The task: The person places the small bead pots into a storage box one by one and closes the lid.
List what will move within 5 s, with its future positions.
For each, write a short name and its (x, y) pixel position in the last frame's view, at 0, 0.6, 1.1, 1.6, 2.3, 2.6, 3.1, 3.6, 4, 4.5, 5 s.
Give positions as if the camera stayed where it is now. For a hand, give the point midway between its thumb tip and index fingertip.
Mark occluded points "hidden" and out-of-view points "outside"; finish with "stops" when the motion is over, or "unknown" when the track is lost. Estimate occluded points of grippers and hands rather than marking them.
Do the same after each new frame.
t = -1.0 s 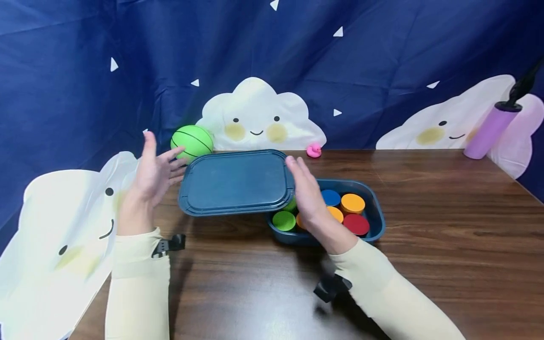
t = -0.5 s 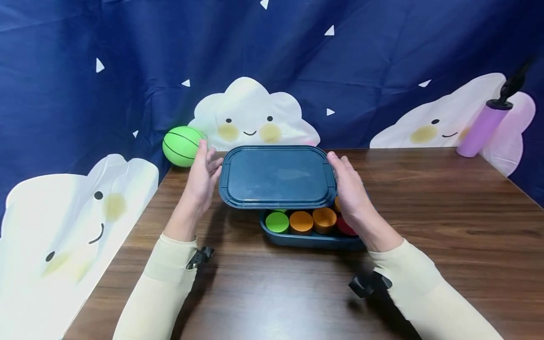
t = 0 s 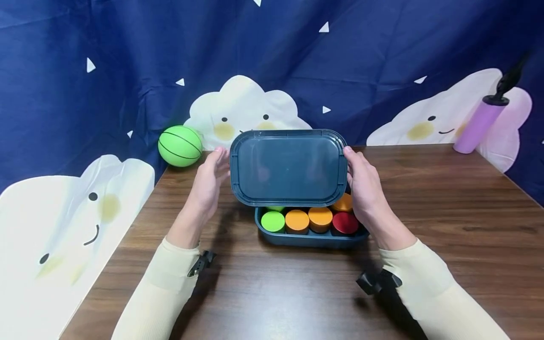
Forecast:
dark blue storage box lid: (289, 167) (297, 149) (297, 146) (300, 152) (307, 156) (309, 157) (311, 183) (311, 191) (312, 199) (313, 205) (313, 207)
left hand: (232, 148) (232, 146) (231, 143) (239, 143) (248, 152) (252, 156) (268, 183) (272, 196) (275, 204) (277, 210) unknown
right hand: (351, 146) (372, 137) (374, 137) (361, 139) (368, 157) (370, 159) (360, 178) (356, 191) (356, 197) (358, 205) unknown

